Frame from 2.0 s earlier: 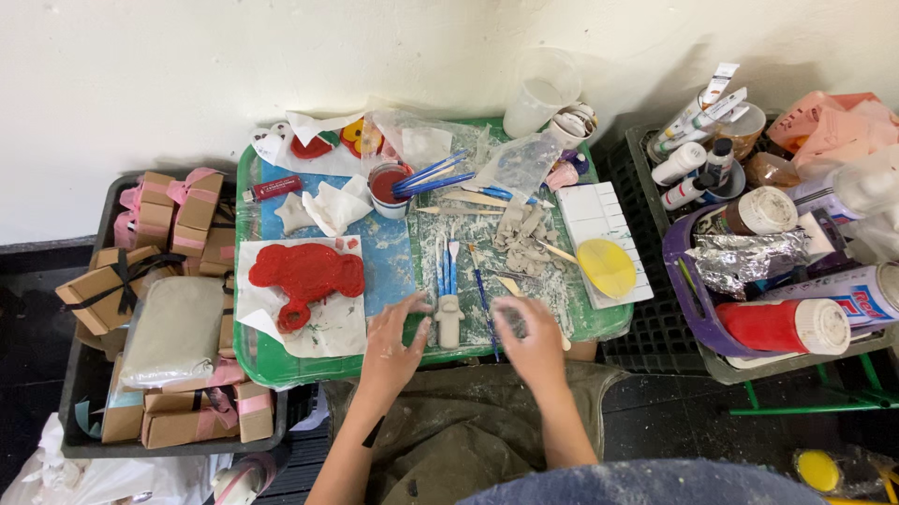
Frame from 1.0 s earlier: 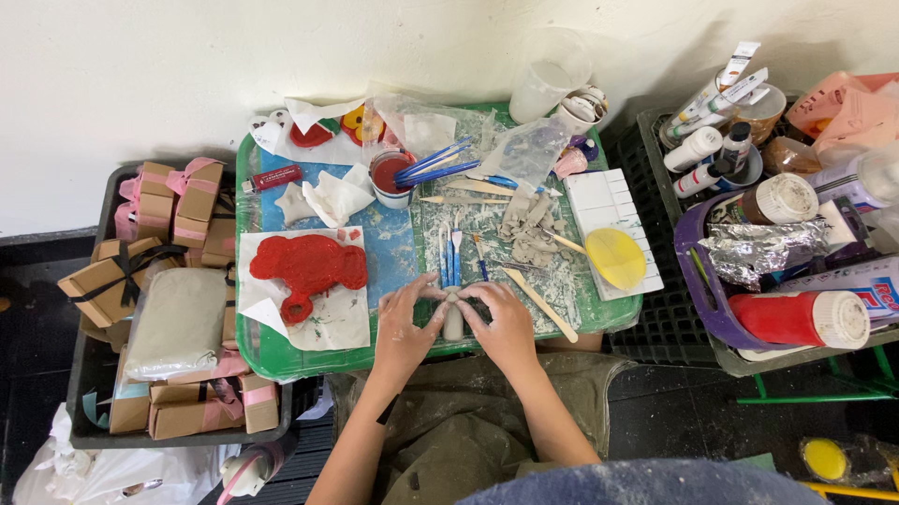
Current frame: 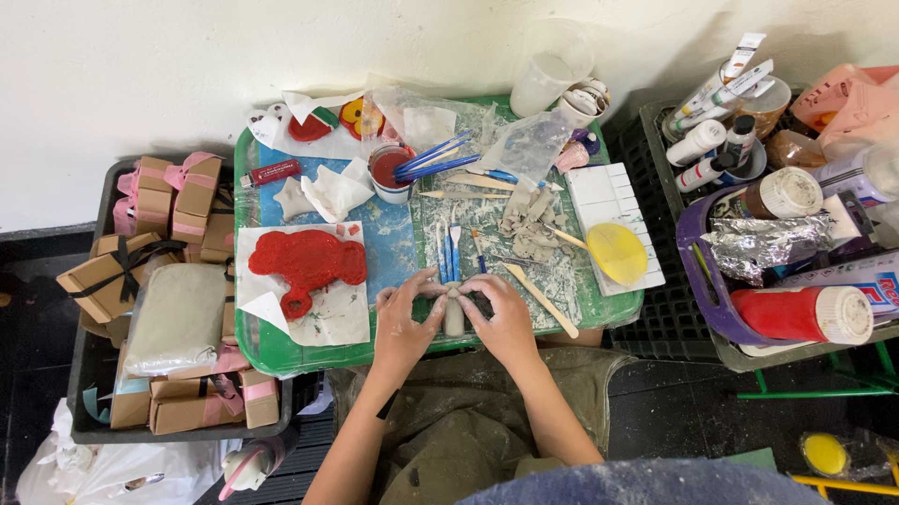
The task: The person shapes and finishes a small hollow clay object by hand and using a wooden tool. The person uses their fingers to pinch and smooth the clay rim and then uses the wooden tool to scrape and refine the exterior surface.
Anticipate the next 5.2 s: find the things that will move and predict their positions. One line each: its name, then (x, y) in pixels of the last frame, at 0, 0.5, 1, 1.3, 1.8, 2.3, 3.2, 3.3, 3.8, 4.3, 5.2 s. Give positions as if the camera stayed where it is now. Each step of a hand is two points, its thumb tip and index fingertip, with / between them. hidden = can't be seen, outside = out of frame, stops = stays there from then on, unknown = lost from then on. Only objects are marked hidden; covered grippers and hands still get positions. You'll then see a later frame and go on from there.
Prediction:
small hollow gray clay tube: (454, 310) (452, 309) (453, 307) (453, 307) (454, 307) (453, 306) (453, 308) (455, 309) (454, 301) (422, 275) (431, 284)
bunch of blue sculpting tools with white tips: (449, 257) (449, 257) (449, 257) (449, 257) (449, 257) (449, 257) (450, 258) (454, 258) (458, 250) (407, 226) (421, 248)
left hand: (444, 303)/(433, 272) (434, 297)/(429, 271) (431, 306)/(422, 278) (432, 305)/(428, 279) (430, 307)/(425, 278) (439, 308)/(426, 279) (460, 323)/(438, 290) (462, 325)/(438, 290) (463, 311)/(441, 278) (429, 278)/(410, 255) (444, 288)/(427, 265)
right hand: (459, 299)/(465, 290) (463, 297)/(466, 288) (474, 310)/(475, 296) (471, 310)/(471, 295) (457, 303)/(466, 285) (520, 282)/(529, 276) (458, 293)/(466, 271) (459, 294)/(471, 266) (469, 295)/(478, 277) (553, 287)/(555, 277) (541, 262)/(547, 261)

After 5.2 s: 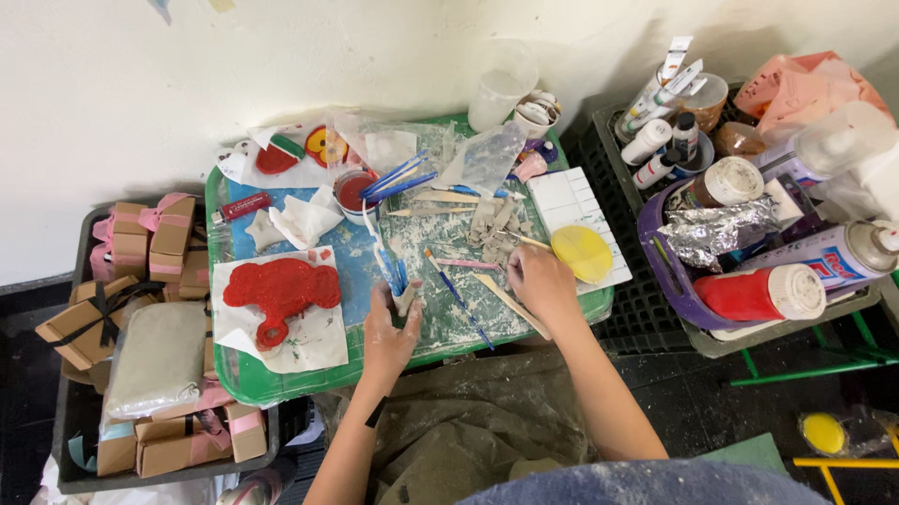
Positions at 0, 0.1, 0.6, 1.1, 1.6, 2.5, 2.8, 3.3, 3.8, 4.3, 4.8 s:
small hollow gray clay tube: (403, 299) (405, 303) (408, 301) (416, 307) (411, 304) (413, 309) (381, 315) (386, 307) (391, 309) (390, 304) (382, 302)
bunch of blue sculpting tools with white tips: (391, 265) (393, 267) (400, 266) (409, 269) (420, 266) (453, 247) (485, 205) (419, 236) (420, 232) stops
left hand: (416, 302)/(398, 281) (417, 301)/(399, 284) (417, 305)/(400, 282) (430, 308)/(404, 281) (414, 308)/(405, 282) (426, 306)/(417, 285) (397, 311)/(394, 293) (404, 301)/(388, 283) (408, 300)/(390, 284) (405, 299)/(393, 282) (391, 300)/(380, 285)
right hand: (511, 267)/(517, 266) (508, 269)/(513, 264) (507, 268)/(516, 267) (434, 315)/(439, 306) (435, 297)/(442, 273) (457, 248)/(452, 247) (480, 212)/(475, 208) (439, 224)/(468, 198) (447, 226)/(450, 221) (440, 225)/(432, 217) (446, 231)/(456, 220)

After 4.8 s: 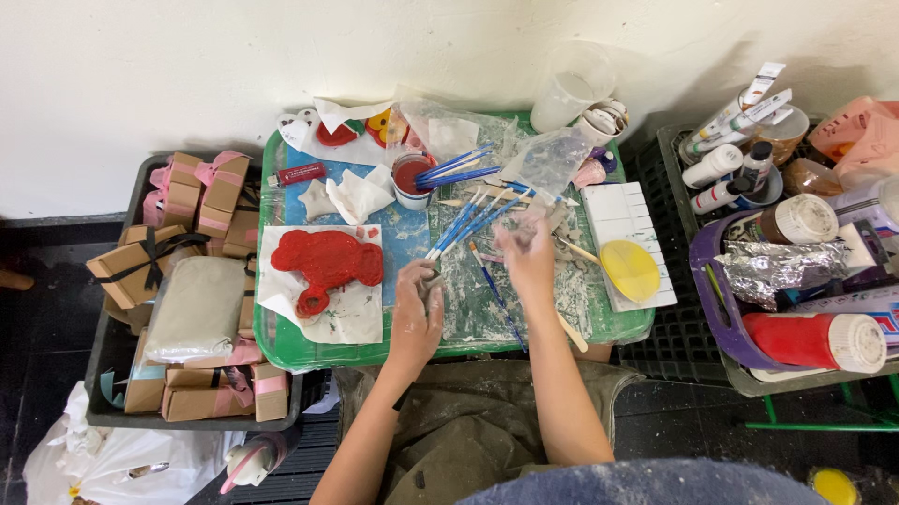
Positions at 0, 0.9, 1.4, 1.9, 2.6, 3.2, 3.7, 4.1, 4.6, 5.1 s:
small hollow gray clay tube: (428, 289) (446, 303) (448, 305) (450, 303) (450, 304) (452, 303) (450, 303) (445, 301) (441, 290) (448, 289)
left hand: (437, 288)/(429, 272) (450, 319)/(444, 288) (448, 318)/(448, 300) (443, 315)/(449, 298) (450, 320)/(447, 284) (451, 318)/(446, 286) (450, 318)/(444, 288) (443, 312)/(440, 288) (433, 295)/(432, 268) (449, 301)/(444, 271)
right hand: (497, 230)/(509, 220) (451, 305)/(457, 292) (455, 316)/(462, 300) (458, 320)/(458, 294) (462, 314)/(455, 303) (466, 309)/(457, 300) (464, 315)/(465, 310) (529, 245)/(531, 240) (504, 242)/(503, 230) (460, 301)/(461, 283)

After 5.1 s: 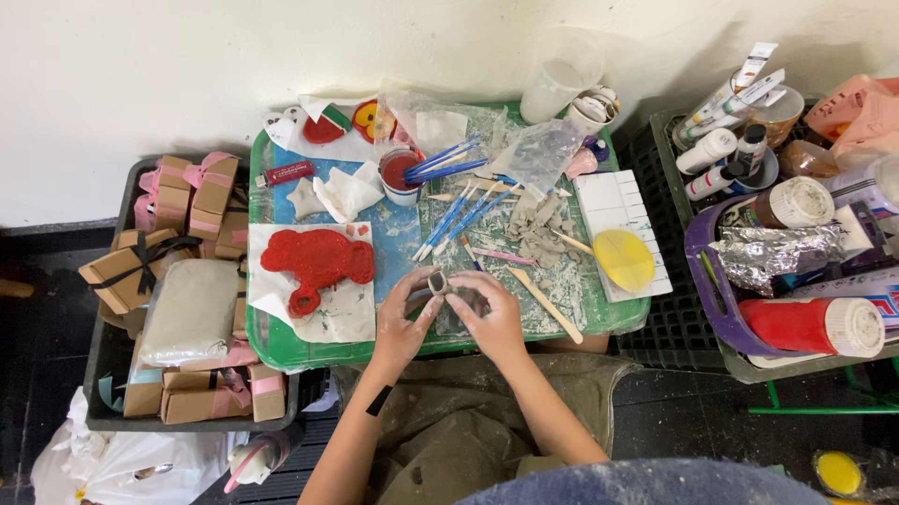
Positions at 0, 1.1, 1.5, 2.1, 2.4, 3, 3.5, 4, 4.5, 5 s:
small hollow gray clay tube: (438, 286) (444, 294) (447, 294) (461, 303) (462, 304) (451, 290) (457, 288) stops
left hand: (440, 298)/(433, 268) (453, 304)/(434, 281) (455, 304)/(438, 281) (462, 310)/(447, 298) (465, 314)/(446, 295) (454, 307)/(440, 291) (461, 307)/(455, 282) (461, 308)/(460, 292) (467, 302)/(458, 292) (452, 306)/(456, 293)
right hand: (451, 298)/(450, 280) (462, 303)/(472, 276) (466, 304)/(476, 276) (471, 301)/(479, 299) (474, 303)/(481, 297) (505, 268)/(503, 259) (461, 297)/(464, 276) (467, 302)/(474, 283) (481, 294)/(473, 279) (475, 292)/(469, 278)

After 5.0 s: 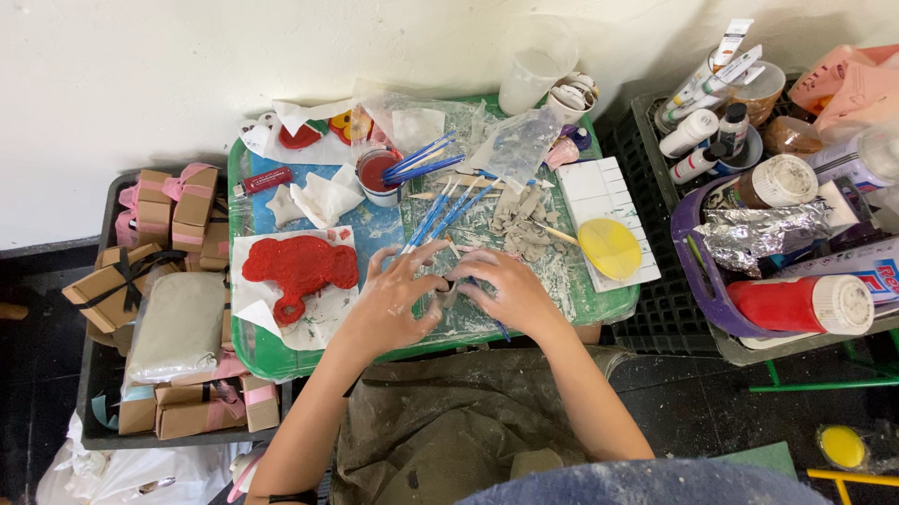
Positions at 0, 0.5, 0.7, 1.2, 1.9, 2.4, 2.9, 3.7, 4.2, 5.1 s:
left hand: (437, 306)/(440, 292) (434, 305)/(440, 290) (436, 301)/(439, 288) (432, 300)/(440, 286) (429, 297)/(438, 283) (436, 290)/(442, 266) (451, 306)/(439, 263) (451, 302)/(444, 273) (446, 304)/(425, 250) (458, 300)/(430, 252)
right hand: (460, 290)/(453, 276) (457, 295)/(457, 284) (460, 291)/(456, 282) (490, 233)/(473, 209) (472, 258)/(464, 251) (459, 284)/(458, 275) (459, 296)/(459, 287) (498, 251)/(472, 232) (443, 300)/(445, 278) (455, 308)/(454, 298)

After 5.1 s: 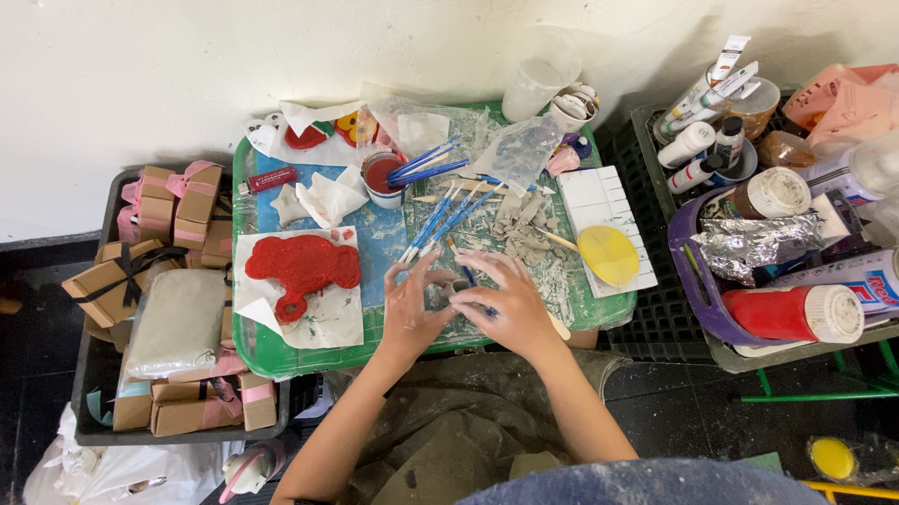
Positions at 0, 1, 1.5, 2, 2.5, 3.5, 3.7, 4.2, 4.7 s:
small hollow gray clay tube: (455, 290) (458, 284) (461, 282) (460, 282) (458, 286) (446, 316) stops
left hand: (461, 302)/(436, 253) (463, 303)/(447, 256) (464, 299)/(444, 256) (466, 300)/(444, 258) (465, 307)/(456, 271) (451, 316)/(452, 295) (451, 316)/(453, 297) (454, 312)/(456, 297) (450, 309)/(459, 301)
right hand: (458, 309)/(458, 299) (467, 296)/(474, 291) (478, 288)/(477, 277) (479, 285)/(477, 275) (466, 294)/(471, 289) (472, 288)/(473, 281) (465, 311)/(466, 300) (466, 316)/(470, 305) (471, 322)/(469, 307)

